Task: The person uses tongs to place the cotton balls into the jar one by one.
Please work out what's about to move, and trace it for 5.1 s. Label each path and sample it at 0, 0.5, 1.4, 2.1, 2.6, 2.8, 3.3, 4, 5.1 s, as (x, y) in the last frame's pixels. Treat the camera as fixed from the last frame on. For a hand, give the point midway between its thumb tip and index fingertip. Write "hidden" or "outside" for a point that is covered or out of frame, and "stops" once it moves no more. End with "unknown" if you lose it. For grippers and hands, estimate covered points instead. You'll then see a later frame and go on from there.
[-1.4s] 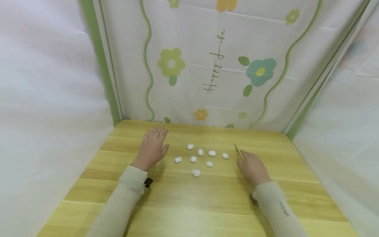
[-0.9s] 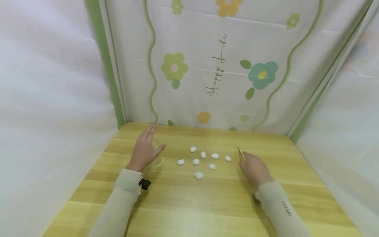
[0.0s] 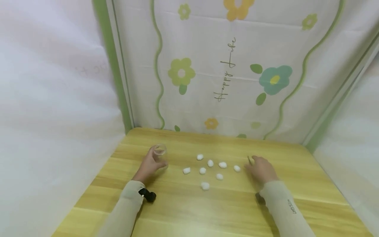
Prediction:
small clear jar: (160, 157) (167, 153) stops
metal tweezers: (250, 162) (249, 161) (249, 153) (249, 156) (250, 154) (250, 154) (251, 153) (248, 155) (247, 157)
left hand: (162, 154) (168, 154) stops
right hand: (249, 162) (249, 167) (250, 157) (251, 151) (254, 151) (254, 150) (254, 151) (250, 153) (247, 157)

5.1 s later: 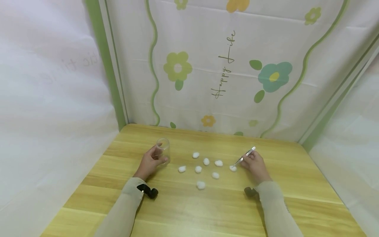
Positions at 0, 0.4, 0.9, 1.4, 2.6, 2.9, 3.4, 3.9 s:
metal tweezers: (245, 157) (245, 157) (246, 155) (245, 154) (241, 144) (239, 141) (234, 137) (230, 134)
white cotton ball: (233, 169) (234, 169) (235, 166) (234, 166) (231, 155) (229, 152) (225, 148) (220, 145)
right hand: (245, 156) (246, 155) (248, 154) (247, 152) (243, 142) (241, 139) (237, 134) (232, 131)

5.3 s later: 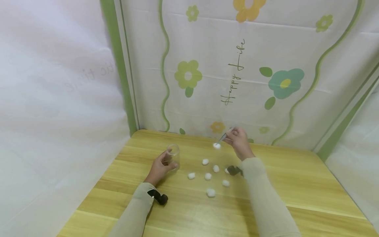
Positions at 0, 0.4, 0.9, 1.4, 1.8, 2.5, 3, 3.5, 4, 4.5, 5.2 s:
metal tweezers: (226, 135) (223, 134) (218, 133) (213, 133) (209, 133) (202, 134) (195, 134) (190, 135) (188, 135) (185, 136) (184, 139)
white cotton ball: (217, 145) (213, 145) (208, 145) (203, 145) (199, 146) (192, 146) (186, 145) (181, 147) (178, 146) (176, 148) (175, 150)
right hand: (228, 131) (224, 131) (219, 130) (214, 131) (209, 131) (203, 132) (197, 131) (191, 132) (189, 132) (187, 133) (185, 135)

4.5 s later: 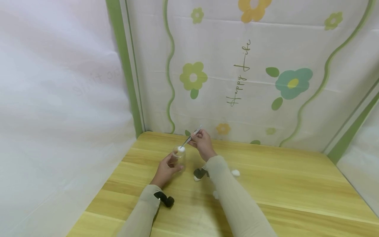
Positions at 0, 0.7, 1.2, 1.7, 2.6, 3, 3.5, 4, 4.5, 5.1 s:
metal tweezers: (191, 138) (190, 140) (190, 140) (193, 138) (193, 140) (196, 140) (197, 139) (199, 135) (204, 137) (209, 139)
right hand: (192, 134) (191, 136) (192, 136) (193, 135) (196, 135) (199, 133) (199, 132) (198, 132) (205, 132) (209, 135)

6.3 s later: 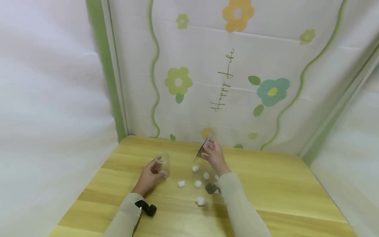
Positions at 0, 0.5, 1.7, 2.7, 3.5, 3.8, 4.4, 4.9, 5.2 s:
metal tweezers: (202, 148) (200, 152) (196, 159) (191, 165) (190, 166) (189, 168) (190, 168) (192, 167) (193, 165)
right hand: (205, 143) (204, 147) (198, 156) (191, 161) (190, 164) (189, 166) (190, 167) (192, 165) (193, 163)

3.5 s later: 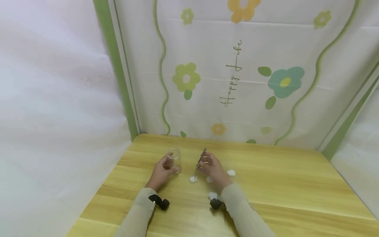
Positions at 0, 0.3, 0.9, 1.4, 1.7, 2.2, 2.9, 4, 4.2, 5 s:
metal tweezers: (200, 163) (199, 165) (200, 164) (202, 164) (203, 162) (202, 155) (203, 148) (205, 135) (204, 132) (200, 128)
white cotton ball: (193, 179) (192, 180) (193, 179) (194, 179) (194, 178) (194, 171) (195, 163) (196, 150) (196, 148) (191, 144)
right hand: (200, 161) (199, 163) (200, 163) (202, 161) (202, 159) (202, 153) (203, 146) (204, 132) (203, 130) (199, 125)

